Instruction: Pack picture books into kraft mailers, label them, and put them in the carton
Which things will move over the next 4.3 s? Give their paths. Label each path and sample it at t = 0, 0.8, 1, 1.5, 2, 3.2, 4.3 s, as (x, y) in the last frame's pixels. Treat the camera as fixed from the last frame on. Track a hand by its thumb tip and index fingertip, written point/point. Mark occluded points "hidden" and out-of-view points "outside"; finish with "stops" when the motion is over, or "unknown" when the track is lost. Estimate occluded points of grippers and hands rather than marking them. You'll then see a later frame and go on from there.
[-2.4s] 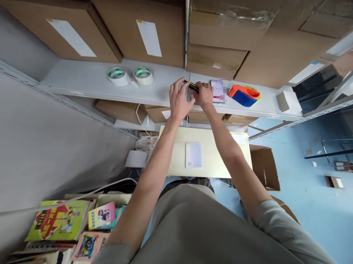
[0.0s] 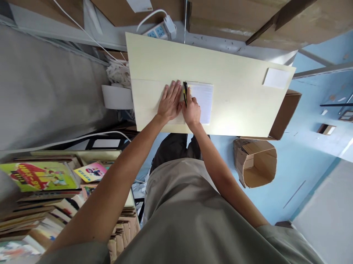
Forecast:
black and yellow utility knife: (185, 94) (184, 95) (184, 95) (184, 102) (184, 113) (201, 110) hidden
left hand: (185, 102)/(183, 84) (183, 102)/(183, 82) (183, 101)/(183, 83) (184, 100)/(184, 82) (185, 102)/(186, 83) (181, 102)/(181, 84) (183, 115)/(187, 109)
right hand: (183, 99)/(188, 85) (182, 99)/(187, 87) (181, 99)/(187, 88) (183, 109)/(187, 95) (184, 123)/(187, 107) (200, 120)/(205, 98) (206, 86)/(205, 82)

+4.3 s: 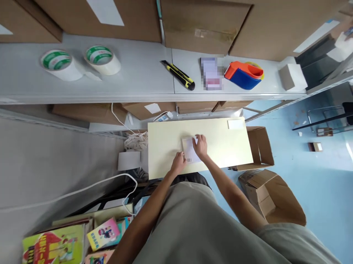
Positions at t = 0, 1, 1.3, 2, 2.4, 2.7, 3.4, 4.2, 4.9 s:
picture book in white foam wrap: (191, 150) (199, 148) (220, 137) (230, 128) (225, 123) (226, 134) (217, 128) (209, 134) (165, 137)
left hand: (184, 159)/(186, 154) (191, 148)/(186, 147) (213, 141)/(206, 141) (226, 131)/(222, 131) (236, 139)/(236, 135) (220, 137)/(209, 131) (224, 140)/(216, 135) (203, 142)/(199, 140) (155, 143)/(156, 142)
right hand: (193, 138)/(193, 136) (205, 149)/(210, 148) (236, 140)/(237, 139) (250, 127)/(239, 124) (237, 128)/(228, 129) (243, 130)/(235, 131) (229, 133)/(219, 134) (221, 137)/(220, 137) (174, 140)/(173, 140)

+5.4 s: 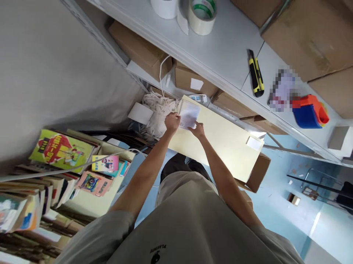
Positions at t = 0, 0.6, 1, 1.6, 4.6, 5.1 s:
kraft mailer box: hidden outside outside outside (221, 143) (218, 142)
left hand: (178, 117)/(179, 117) (159, 172)/(161, 166) (130, 212)/(130, 204) outside (211, 143)/(206, 133) (211, 143)/(206, 136)
right hand: (188, 128)/(193, 122) (179, 168)/(179, 156) (151, 207)/(152, 191) outside (245, 154)/(236, 149) (241, 153)/(234, 148)

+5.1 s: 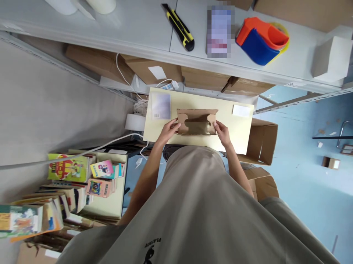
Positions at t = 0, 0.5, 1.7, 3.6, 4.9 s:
kraft mailer box: (196, 122) (197, 124) (199, 126) (204, 126) (192, 122)
left hand: (182, 123)/(180, 118) (179, 128)/(181, 124) (183, 127)/(183, 121) (188, 122)/(190, 121) (218, 82)/(211, 67)
right hand: (214, 122)/(211, 121) (216, 125)/(213, 128) (214, 128)/(213, 124) (222, 126)/(214, 124) (247, 78)/(256, 65)

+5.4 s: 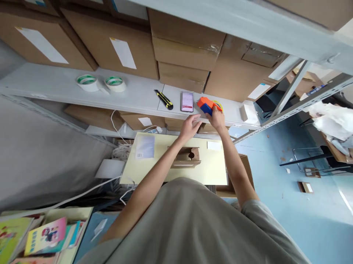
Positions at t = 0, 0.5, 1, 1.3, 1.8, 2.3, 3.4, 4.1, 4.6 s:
kraft mailer box: (186, 157) (186, 157) (186, 157) (186, 157) (186, 157) (186, 157) (176, 156) (180, 157) (184, 157)
orange and blue tape dispenser: (208, 106) (186, 146) (182, 155) (182, 154) (184, 162) (189, 153) (181, 152) (184, 153) (194, 152)
left hand: (203, 121)/(201, 117) (181, 156)/(180, 155) (174, 155)/(169, 144) (174, 157)/(175, 148) (171, 154)/(172, 155) (164, 152)/(162, 157) (172, 159)/(170, 157) (186, 160)/(177, 140) (182, 159)/(180, 145)
right hand: (204, 112)/(210, 107) (181, 153)/(184, 150) (181, 164)/(186, 158) (182, 164)/(187, 155) (183, 170)/(190, 165) (181, 157)/(196, 157) (169, 156)/(187, 154) (175, 157)/(190, 155) (186, 156)/(199, 155)

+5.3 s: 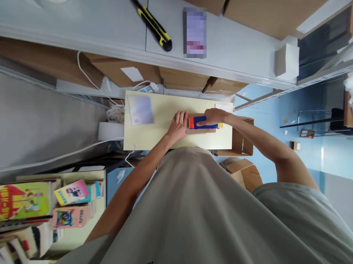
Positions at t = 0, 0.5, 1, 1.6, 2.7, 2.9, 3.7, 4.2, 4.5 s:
kraft mailer box: (200, 125) (180, 124) (177, 127) (176, 121) (172, 105) (171, 110) (181, 123) (182, 115) (180, 122)
orange and blue tape dispenser: (204, 122) (219, 122) (201, 123) (217, 109) (239, 50) stops
left hand: (191, 133)/(187, 111) (175, 138)/(167, 112) (166, 136)/(165, 115) (196, 127)/(197, 101) unknown
right hand: (194, 130)/(205, 123) (212, 126)/(223, 125) (198, 124)/(203, 122) (216, 112)/(222, 112) (192, 106)/(192, 103) (187, 111)/(188, 108) (200, 120)/(199, 116) (202, 121)/(199, 118) (198, 135)/(195, 131)

